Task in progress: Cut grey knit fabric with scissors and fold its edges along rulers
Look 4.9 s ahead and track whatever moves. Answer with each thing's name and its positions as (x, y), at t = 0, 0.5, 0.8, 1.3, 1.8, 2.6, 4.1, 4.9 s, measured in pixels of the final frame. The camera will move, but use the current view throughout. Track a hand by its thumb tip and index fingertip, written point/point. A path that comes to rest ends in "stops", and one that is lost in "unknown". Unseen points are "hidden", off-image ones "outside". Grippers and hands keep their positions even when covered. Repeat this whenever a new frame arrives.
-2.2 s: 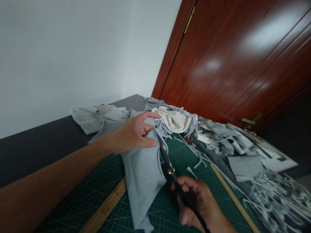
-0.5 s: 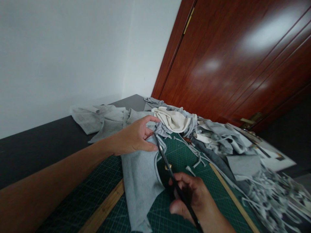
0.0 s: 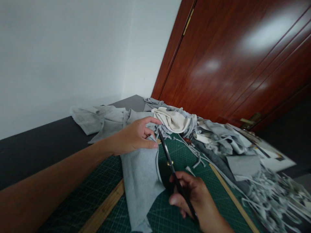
black tailor's scissors: (173, 172) (192, 162) (212, 159) (215, 160) (222, 160) (214, 156) (212, 153) (206, 158)
grey knit fabric piece: (141, 175) (158, 162) (179, 148) (206, 140) (201, 159) (189, 180) (192, 161) (184, 138)
left hand: (161, 148)/(163, 127) (169, 126)/(167, 121) (186, 122)/(187, 109) (211, 138)/(202, 118) (208, 163)/(200, 146) (196, 187)/(196, 160) (207, 168)/(194, 147) (197, 154)/(179, 127)
right hand: (164, 205)/(168, 186) (186, 172)/(184, 170) (206, 163)/(199, 163) (218, 157)/(200, 162) (212, 159)/(209, 159) (198, 171)/(201, 162) (198, 169)/(202, 159) (200, 166)/(193, 164)

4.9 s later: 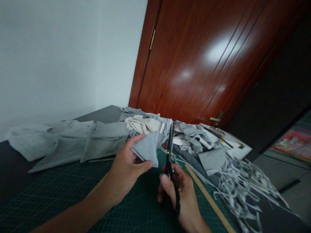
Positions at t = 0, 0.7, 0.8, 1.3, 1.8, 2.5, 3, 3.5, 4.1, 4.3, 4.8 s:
black tailor's scissors: (169, 164) (146, 182) (147, 183) (150, 181) stops
grey knit fabric piece: (148, 147) (129, 125) (130, 126) (132, 128) (132, 129) (134, 130) stops
left hand: (158, 162)/(145, 136) (144, 144)/(126, 113) (145, 146)/(127, 114) (146, 148)/(126, 115) (145, 148)/(127, 113) (146, 149)/(130, 114) (145, 149)/(131, 117) (147, 150)/(132, 119) (146, 149)/(131, 120) (146, 150)/(130, 120) (146, 146)/(130, 121)
right hand: (159, 175)/(160, 173) (139, 217)/(138, 191) (139, 215)/(138, 191) (142, 210)/(142, 189) (140, 208)/(140, 187) (140, 209)/(140, 185) (140, 210)/(140, 185) (141, 207)/(140, 187) (136, 211)/(143, 191) stops

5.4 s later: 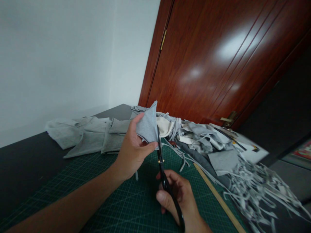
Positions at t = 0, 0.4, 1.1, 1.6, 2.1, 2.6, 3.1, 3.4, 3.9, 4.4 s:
black tailor's scissors: (162, 173) (162, 173) (163, 172) (165, 171) (164, 171) (166, 170) (166, 169) (166, 168) stops
grey knit fabric piece: (148, 126) (149, 126) (149, 126) (152, 129) (152, 129) (155, 133) (155, 133) (156, 134) (158, 137) (158, 138)
left hand: (161, 143)/(145, 115) (161, 144)/(147, 114) (161, 144)/(147, 114) (165, 148)/(149, 117) (165, 149)/(150, 117) (166, 153)/(153, 120) (167, 154)/(153, 120) (167, 155)/(154, 120) (169, 158)/(157, 123) (168, 160)/(158, 124)
right hand: (156, 197)/(156, 181) (154, 197)/(156, 183) (152, 196)/(155, 183) (154, 194)/(157, 182) (154, 194)/(157, 182) (154, 191)/(158, 180) (154, 186)/(159, 179) (154, 187)/(159, 178) (155, 184)/(160, 179) (156, 183)/(160, 178)

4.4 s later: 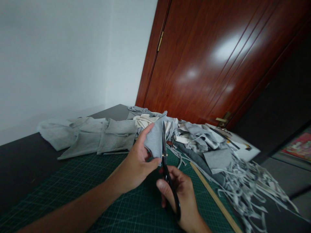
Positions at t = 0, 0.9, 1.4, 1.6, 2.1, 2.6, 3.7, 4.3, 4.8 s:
black tailor's scissors: (165, 166) (167, 165) (167, 165) (168, 165) (169, 164) (168, 164) (158, 171) (158, 174) (155, 175)
grey knit fabric piece: (155, 138) (158, 142) (158, 142) (158, 143) (159, 144) (159, 144) (137, 157) (136, 161) (134, 161)
left hand: (165, 159)/(155, 124) (167, 163)/(158, 128) (165, 163)/(158, 128) (166, 165)/(159, 129) (167, 166)/(161, 130) (166, 165)/(161, 131) (149, 133)/(146, 135) (145, 131)/(140, 127) unknown
right hand: (153, 183)/(157, 177) (156, 178)/(156, 174) (155, 179)/(157, 174) (156, 179)/(157, 174) (156, 176)/(158, 173) (155, 176)/(158, 173) (149, 200)/(151, 185) (145, 203)/(147, 187) (144, 209)/(145, 190)

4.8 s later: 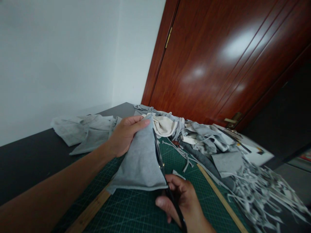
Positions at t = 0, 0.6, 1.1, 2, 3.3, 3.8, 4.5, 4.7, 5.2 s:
grey knit fabric piece: (143, 160) (141, 161) (138, 163) (138, 166) (138, 163) (137, 166) (137, 167) stops
right hand: (154, 209)/(154, 189) (154, 209)/(153, 188) (154, 208)/(154, 187) (154, 206)/(153, 187) (152, 202)/(153, 186) (153, 209)/(154, 186) (153, 208)/(154, 187) (153, 201)/(153, 186) (150, 205)/(156, 187)

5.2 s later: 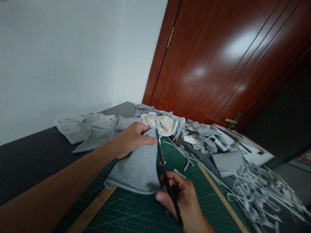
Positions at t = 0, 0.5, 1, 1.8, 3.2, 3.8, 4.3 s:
grey knit fabric piece: (138, 168) (138, 165) (141, 161) (140, 163) hidden (139, 165) (139, 164)
left hand: (160, 143)/(156, 143) (161, 141)/(156, 138) (157, 129)/(152, 130) (153, 125)/(143, 137) unknown
right hand: (152, 202)/(157, 185) (152, 195)/(157, 184) (153, 194)/(157, 184) (152, 200)/(157, 185) stops

